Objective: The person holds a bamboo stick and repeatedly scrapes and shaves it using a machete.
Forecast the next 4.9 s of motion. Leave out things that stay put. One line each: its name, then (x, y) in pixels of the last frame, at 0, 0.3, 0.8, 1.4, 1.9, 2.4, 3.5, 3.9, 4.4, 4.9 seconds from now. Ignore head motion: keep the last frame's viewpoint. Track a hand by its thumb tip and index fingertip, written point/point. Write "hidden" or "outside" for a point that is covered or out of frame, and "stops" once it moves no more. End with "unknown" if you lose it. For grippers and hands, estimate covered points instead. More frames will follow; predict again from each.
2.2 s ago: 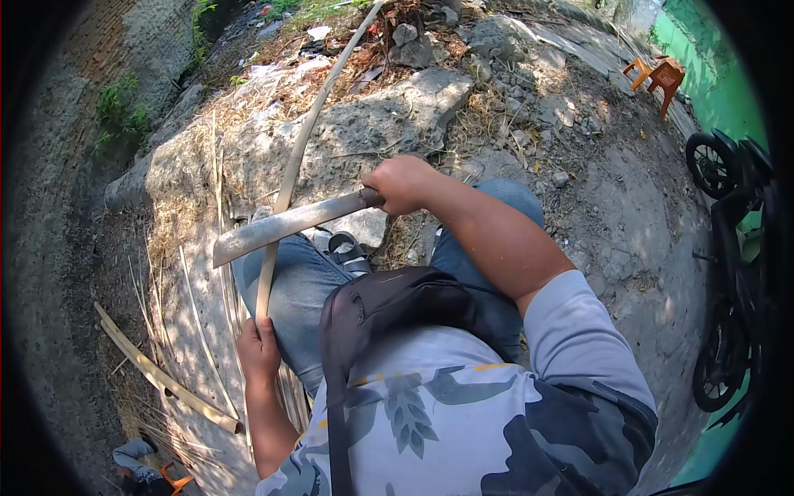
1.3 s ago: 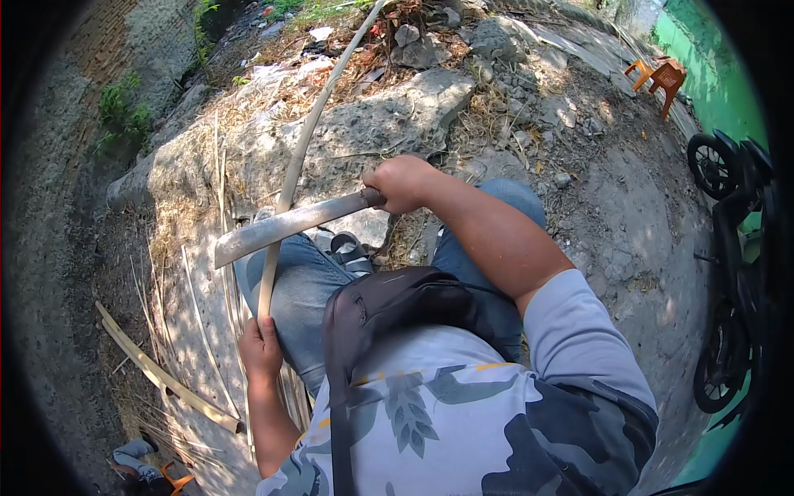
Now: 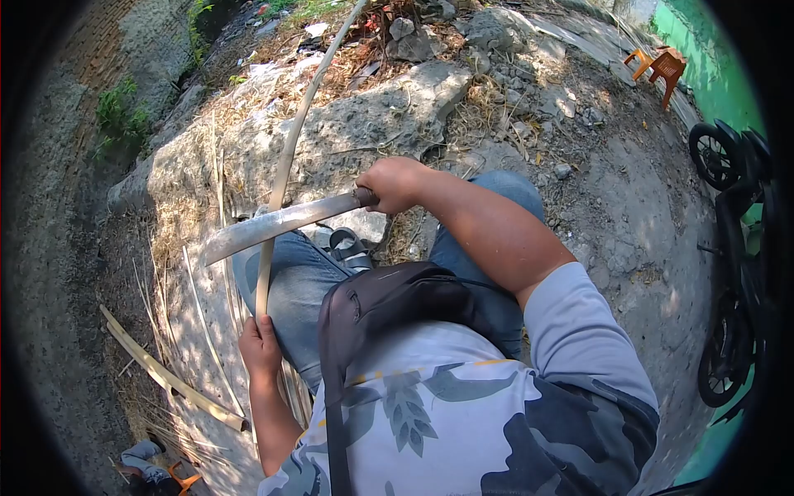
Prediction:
machete with dark handle: (293, 217) (290, 218) (287, 192) (314, 121) (319, 131) (295, 218) (324, 110) (309, 114) (318, 101) (331, 99)
long thin bamboo strip: (285, 161) (284, 162) (284, 165) (292, 166) (290, 186) (289, 184) (299, 174) (292, 169) (291, 166) (296, 162)
left hand: (264, 314)/(264, 333) (265, 314)/(263, 334) (265, 314)/(263, 333) (263, 313)/(263, 333) (256, 349)/(263, 365) (256, 344)/(264, 362) (267, 333)/(269, 338) stops
right hand: (372, 210)/(373, 199) (374, 211)/(370, 200) (377, 195)/(369, 187) (378, 167)/(381, 155) (380, 169)/(384, 156) (375, 194)/(375, 181) (383, 157)/(393, 146) (378, 163)/(383, 148) (384, 155)/(390, 144) (393, 133)/(411, 122)

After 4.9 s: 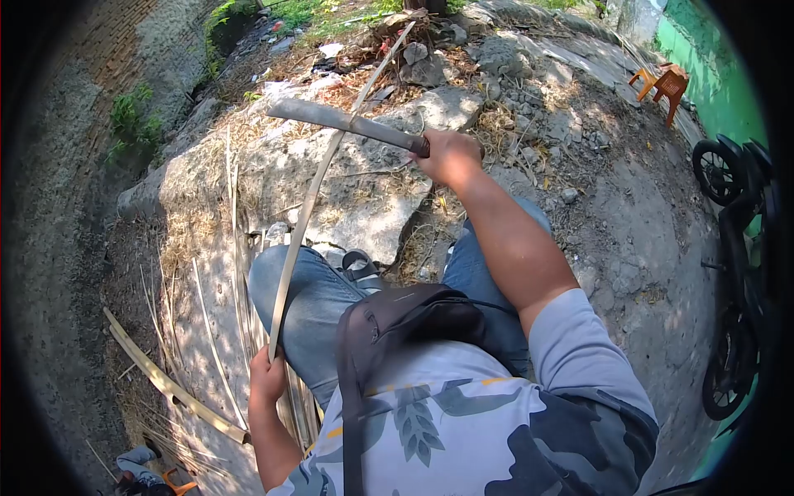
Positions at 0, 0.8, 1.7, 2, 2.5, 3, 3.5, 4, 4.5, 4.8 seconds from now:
machete with dark handle: (352, 124) (336, 163) (321, 206) (317, 243) (320, 202) (320, 201) (324, 175) (318, 193) (314, 258) (335, 149)
long thin bamboo strip: (315, 184) (310, 197) (317, 198) (335, 205) (327, 196) (328, 197) (324, 195) (332, 206) (332, 209) (298, 211)
left hand: (279, 347)/(281, 357) (276, 349)/(262, 340) (281, 338)/(281, 356) (289, 332)/(285, 352) (280, 337)/(282, 352) (287, 334)/(287, 353) (281, 340)/(281, 358) (281, 345)/(281, 361) (283, 344)/(281, 360) (255, 365)/(259, 380)
right hand: (411, 160)/(428, 150) (398, 179)/(415, 167) (402, 194)/(401, 185) (391, 211)/(391, 202) (397, 194)/(399, 184) (390, 214)/(399, 197) (396, 188)/(404, 175) (404, 186)/(405, 176) (389, 217)/(386, 207) (415, 168)/(417, 160)

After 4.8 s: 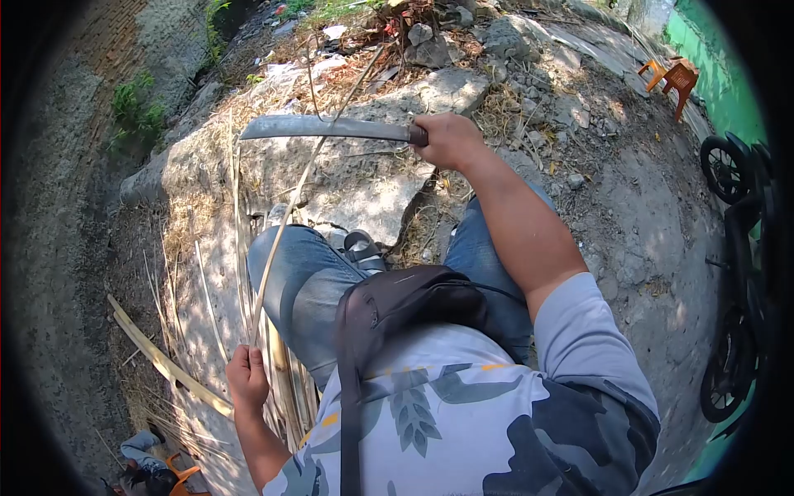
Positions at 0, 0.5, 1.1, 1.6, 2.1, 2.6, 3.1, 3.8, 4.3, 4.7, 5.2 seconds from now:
machete with dark handle: (335, 128) (319, 192) (331, 116) (319, 216) (345, 129) (337, 131) (329, 198) (340, 149) stops
long thin bamboo strip: (298, 191) (308, 190) (290, 184) (318, 186) (321, 197) (324, 197) (330, 206) (331, 192) stops
left hand: (253, 347)/(257, 362) (255, 346)/(254, 362) (251, 348)/(251, 364) (265, 336)/(261, 351) (265, 343)/(261, 357) (269, 349)/(264, 363) (277, 338)/(269, 353) (279, 336)/(274, 347) stops
right hand: (417, 148)/(419, 139) (406, 167)/(404, 158) (404, 148)/(414, 138) (401, 184)/(401, 174) (414, 154)/(424, 144) (400, 167)/(411, 154) (402, 183)/(406, 172) (408, 161)/(420, 148) (409, 163)/(418, 150) (408, 164)/(417, 151) (405, 164)/(412, 152)

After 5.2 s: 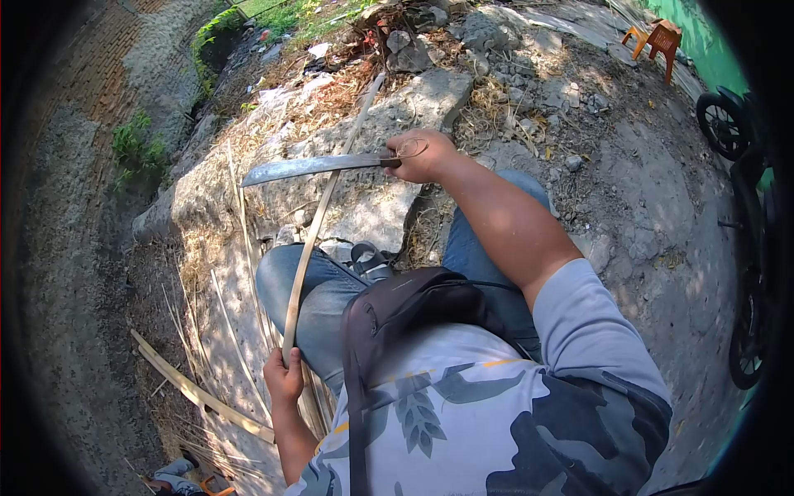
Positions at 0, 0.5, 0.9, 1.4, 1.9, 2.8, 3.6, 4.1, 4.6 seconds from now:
machete with dark handle: (323, 164) (319, 163) (319, 225) (309, 169) (331, 126) (330, 124) (329, 122) (313, 231) (325, 121)
long thin bamboo strip: (324, 203) (317, 202) (327, 213) (315, 194) stops
right hand: (390, 172)/(396, 159) (400, 166)/(397, 157) (393, 195)/(387, 190) (388, 172)/(394, 162) (394, 156)/(401, 145) (401, 154)/(400, 144) (394, 153)/(401, 142) (386, 191)/(380, 185) (389, 153)/(400, 143)

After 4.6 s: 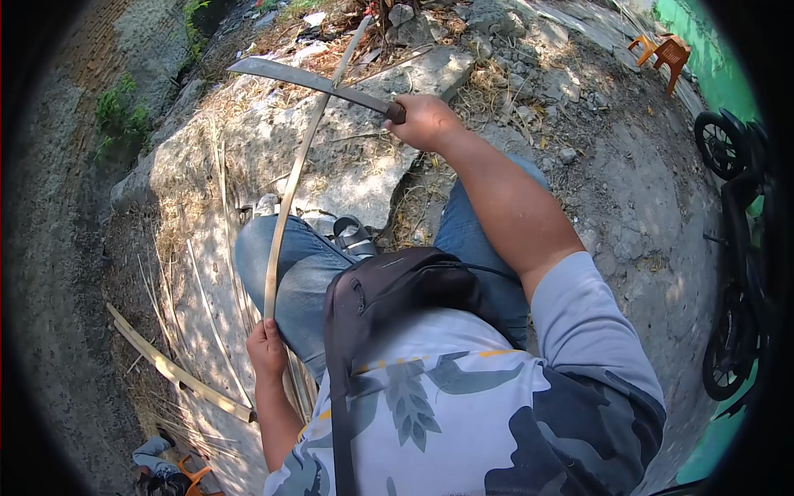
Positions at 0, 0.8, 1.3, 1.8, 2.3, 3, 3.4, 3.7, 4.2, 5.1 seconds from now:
machete with dark handle: (323, 84) (302, 162) (301, 139) (300, 139) (300, 149) (301, 160) (297, 164) (296, 174) (296, 197) (300, 152)
right hand: (388, 124)/(400, 115) (391, 149)/(388, 139) (383, 149)/(387, 136) (380, 149)/(388, 134) (384, 147)/(387, 135) (388, 151)/(389, 141) (385, 157)/(384, 147) (384, 155)/(384, 147) (382, 163)/(376, 154) (388, 148)/(387, 138)

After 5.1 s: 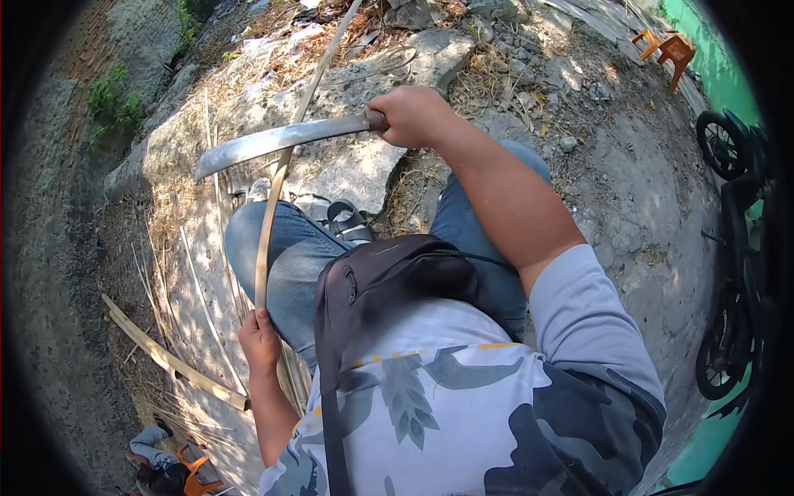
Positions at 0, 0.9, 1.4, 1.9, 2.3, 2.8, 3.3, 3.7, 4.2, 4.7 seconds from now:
machete with dark handle: (292, 135) (301, 96) (318, 70) (287, 202) (316, 86) (297, 121) (286, 162) (327, 64) (287, 196) (313, 80)
long thin bamboo strip: (287, 151) (291, 147) (286, 149) (291, 150) (292, 161) (293, 161) (297, 151) (303, 151) (294, 146) (294, 141)
left hand: (261, 307)/(266, 325) (259, 306)/(266, 324) (258, 306)/(268, 324) (253, 309)/(262, 329) (258, 324)/(263, 340) (257, 320)/(264, 338) (256, 314)/(263, 333) (256, 307)/(261, 327) stops
right hand: (384, 131)/(383, 121) (382, 124)/(382, 113) (385, 112)/(393, 103) (372, 156)/(367, 149) (388, 114)/(396, 103) (384, 122)/(390, 113) (375, 148)/(380, 138) (396, 102)/(403, 95) (378, 150)/(373, 142) (391, 109)/(398, 101)

